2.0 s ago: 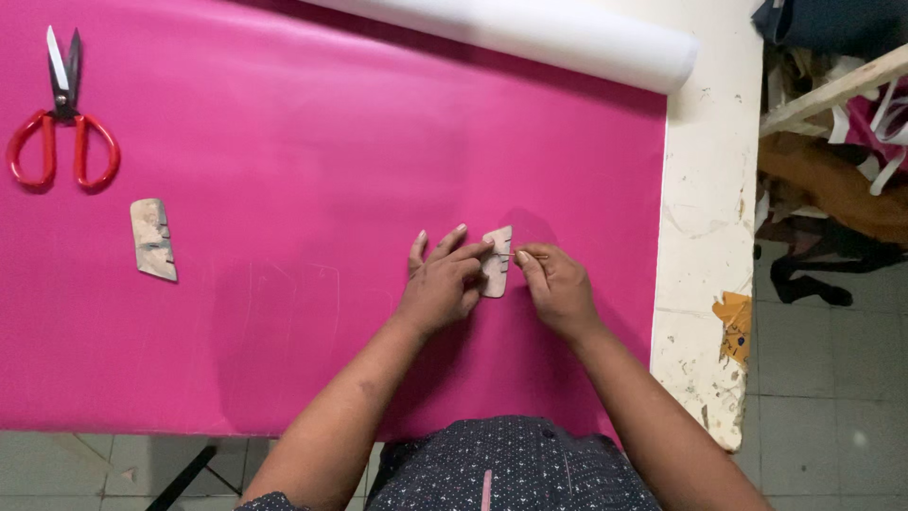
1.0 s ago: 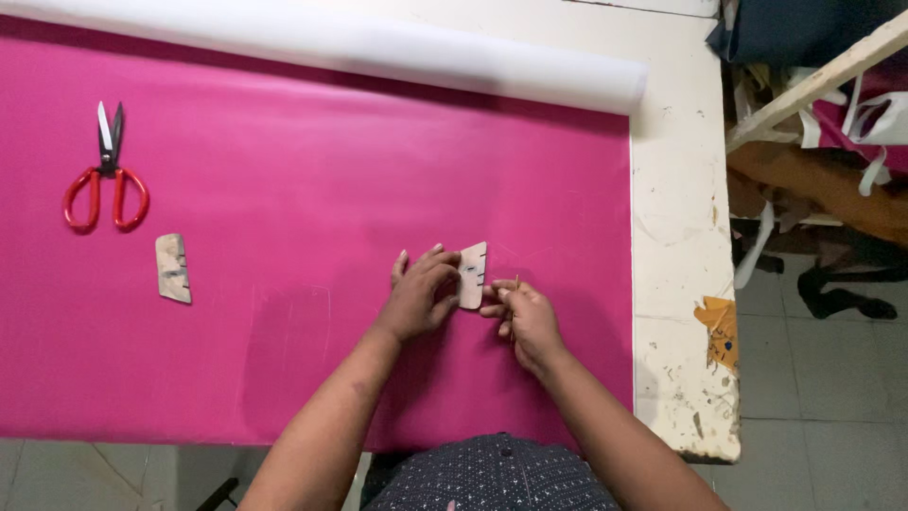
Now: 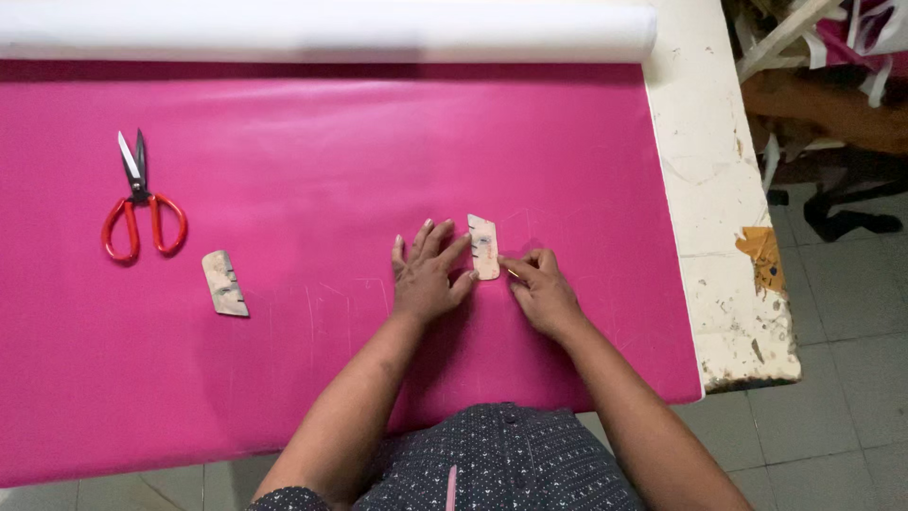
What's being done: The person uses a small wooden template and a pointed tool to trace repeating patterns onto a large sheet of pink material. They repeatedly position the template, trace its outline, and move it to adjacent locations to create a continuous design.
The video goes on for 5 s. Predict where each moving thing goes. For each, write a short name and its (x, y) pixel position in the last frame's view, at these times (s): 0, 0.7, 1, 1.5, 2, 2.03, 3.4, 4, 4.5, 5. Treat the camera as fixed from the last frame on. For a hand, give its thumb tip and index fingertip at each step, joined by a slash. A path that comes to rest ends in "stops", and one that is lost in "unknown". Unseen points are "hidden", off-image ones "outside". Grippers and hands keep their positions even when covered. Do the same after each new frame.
thin pointed tracing tool: (514, 274) (510, 274) (510, 233) hidden hidden hidden (485, 211) (509, 266) (488, 281) (497, 242)
left hand: (475, 275)/(466, 236) (475, 275)/(472, 246) (499, 288)/(492, 269) (507, 309)/(503, 301) (504, 300)/(487, 260) (505, 299)/(487, 260) (486, 278)/(494, 274) (477, 277)/(486, 264) (477, 269)/(479, 265) (478, 273)/(474, 270)
right hand: (515, 287)/(500, 258) (511, 294)/(503, 261) (517, 239)/(515, 239) (473, 255)/(478, 254) (478, 241)/(479, 239) (479, 240)/(480, 238) (487, 211)/(491, 209) (513, 269)/(516, 265) (494, 284)/(496, 278) (509, 246)/(508, 243)

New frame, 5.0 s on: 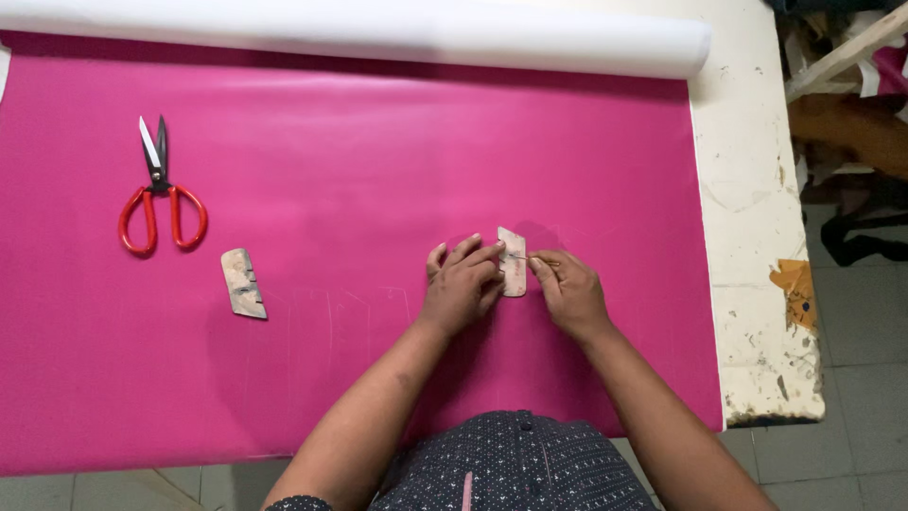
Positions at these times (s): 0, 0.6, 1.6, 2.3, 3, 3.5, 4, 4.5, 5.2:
small notched wooden template: (512, 263) (512, 263) (478, 262) (477, 263) (478, 262) (478, 262) (478, 263) (482, 254) (484, 262)
thin pointed tracing tool: (524, 257) (559, 258) (505, 288) (504, 288) (503, 288) (499, 268) (493, 246) (488, 222) (495, 237)
left hand: (500, 286)/(496, 282) (499, 285)/(499, 254) (463, 285)/(459, 249) (462, 284)/(459, 248) (466, 288)/(469, 255) (500, 314)/(494, 292) (500, 302)/(486, 267) (490, 290)/(487, 278) (470, 280)/(480, 273)
right hand: (537, 263)/(534, 259) (553, 257)/(539, 262) (509, 309)/(494, 271) (506, 311)/(493, 271) (504, 314)/(496, 274) (476, 253)/(476, 250) (464, 240)/(468, 236) (485, 219)/(490, 217) (500, 234)/(503, 230)

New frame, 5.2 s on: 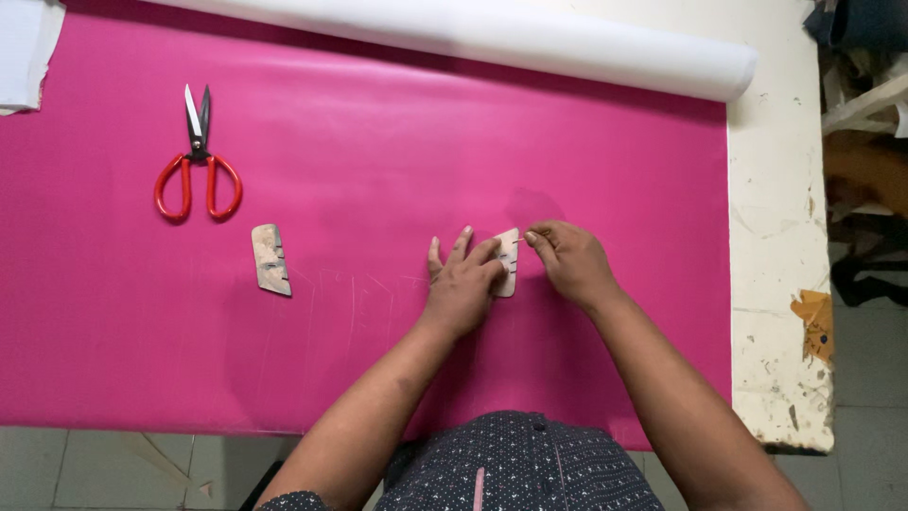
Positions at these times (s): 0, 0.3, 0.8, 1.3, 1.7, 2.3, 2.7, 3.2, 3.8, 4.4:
small notched wooden template: (506, 263) (507, 263) (506, 263) (504, 262) (505, 263) (505, 262) (505, 260) (505, 264) (502, 263) (469, 254)
thin pointed tracing tool: (522, 238) (519, 254) (520, 269) (521, 278) (523, 273) (515, 295) (493, 291) (518, 254) (546, 289) (499, 285)
left hand: (491, 279)/(501, 274) (495, 280)/(494, 275) (495, 283)/(492, 280) (487, 282)/(491, 281) (487, 281)/(491, 282) (486, 281)/(491, 280) (483, 276)/(489, 279) (492, 287)/(487, 282) (484, 284)/(490, 245) (450, 281)/(449, 246)
right hand: (528, 236)/(530, 233) (524, 255)/(528, 250) (527, 270)/(529, 265) (528, 282)/(531, 275) (532, 278)/(534, 273) (517, 300)/(523, 295) (500, 295)/(502, 287) (527, 255)/(526, 248) (544, 258)/(529, 265) (503, 303)/(488, 271)

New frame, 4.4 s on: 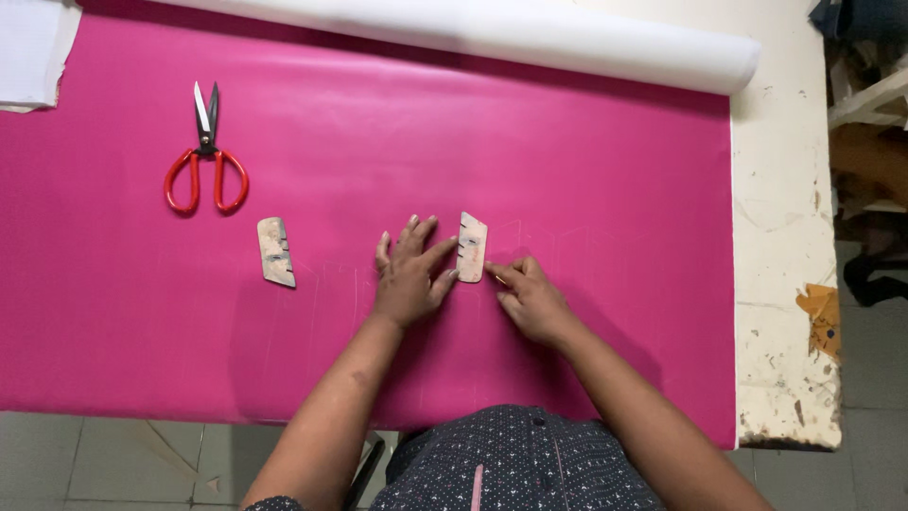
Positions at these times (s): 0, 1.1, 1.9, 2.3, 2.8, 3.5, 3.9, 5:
thin pointed tracing tool: (501, 280) (500, 281) (498, 280) hidden hidden hidden hidden (490, 229)
left hand: (453, 274)/(451, 240) (459, 283)/(457, 251) (460, 287)/(467, 269) (486, 306)/(471, 271) (495, 314)/(476, 272) (490, 309)/(473, 264) (491, 299)/(478, 270) (464, 274)/(470, 261)
right hand: (505, 297)/(491, 265) (496, 304)/(486, 266) (495, 304)/(491, 270) (473, 240)/(476, 238) (458, 248)/(463, 247) (464, 235)/(467, 232) (465, 218)/(466, 215) (493, 230)/(497, 226)

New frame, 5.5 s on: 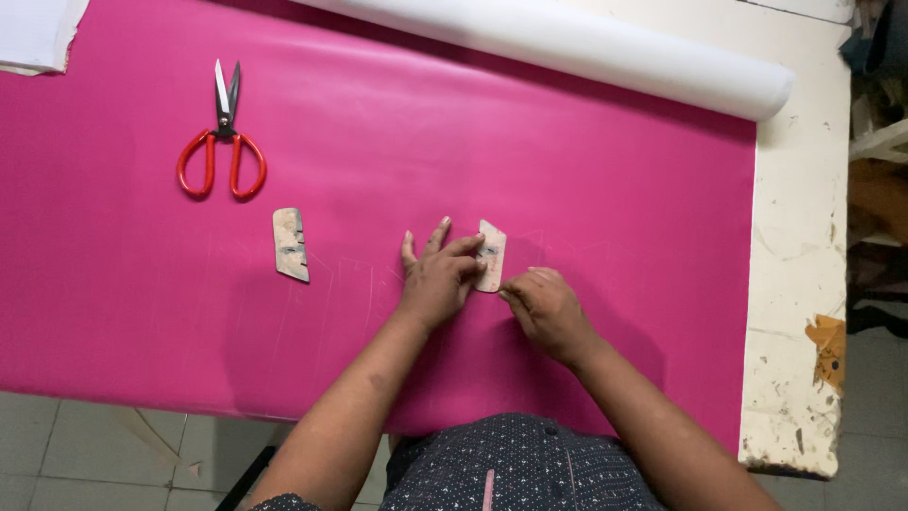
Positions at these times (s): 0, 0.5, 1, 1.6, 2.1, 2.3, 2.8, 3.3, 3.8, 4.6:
small notched wooden template: (491, 257) (492, 253) (490, 257) (489, 257) (538, 302) (640, 342) (683, 364) (707, 292) (639, 232) (637, 228)
thin pointed tracing tool: (501, 291) (479, 288) (503, 249) (511, 233) (582, 290) (692, 344) (739, 369) (749, 291) (678, 235) (657, 231)
left hand: (479, 275)/(484, 274) (481, 278)/(482, 272) (478, 276)/(482, 274) (475, 275)/(479, 260) (475, 276)/(479, 244) (474, 276)/(477, 245) (478, 306)/(469, 275) (485, 296)/(471, 288) (613, 249)/(609, 214) (623, 247)/(624, 209)
right hand: (501, 295)/(506, 291) (483, 294)/(486, 287) (515, 251)/(514, 246) (520, 236)/(512, 232) (566, 294)/(566, 293) (669, 348)/(677, 340) (712, 369)/(712, 359) (734, 292)/(738, 287) (670, 249)/(673, 232) (657, 256)/(650, 224)

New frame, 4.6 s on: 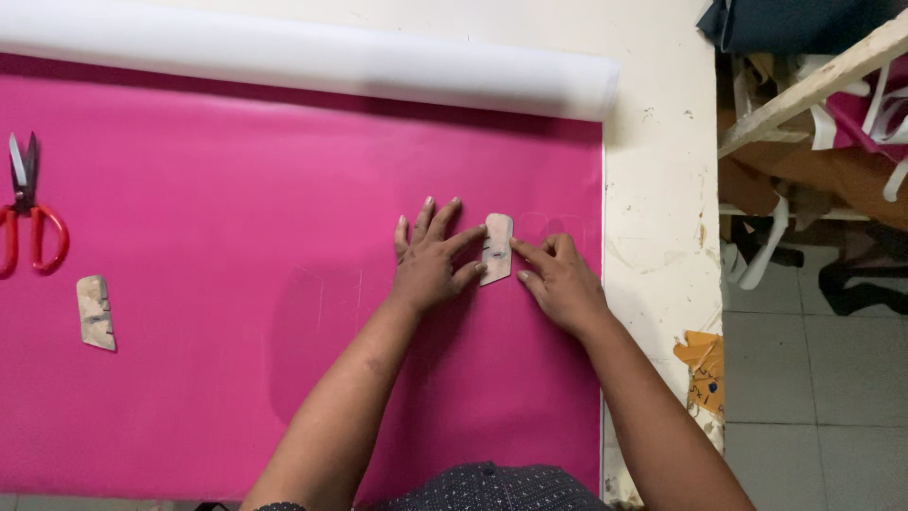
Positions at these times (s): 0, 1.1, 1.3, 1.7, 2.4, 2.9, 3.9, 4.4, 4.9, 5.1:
thin pointed tracing tool: (519, 250) hidden hidden (529, 242) hidden hidden hidden (514, 211) (519, 271) (518, 275)
left hand: (483, 271)/(482, 229) (485, 273)/(484, 230) (485, 272)/(484, 229) (512, 289)/(500, 267) (521, 316)/(509, 285) (523, 311)/(494, 266) (522, 303)/(503, 270) (487, 282)/(505, 272) (484, 272)/(496, 265) (482, 273)/(495, 254)
right hand: (520, 277)/(514, 242) (518, 282)/(513, 251) (518, 281)/(512, 251) (532, 244)/(531, 236) (480, 261)/(485, 259) (489, 251)/(494, 249) (489, 216)/(496, 215) (515, 207)/(523, 205) (526, 268)/(530, 267) (526, 272)/(529, 271)

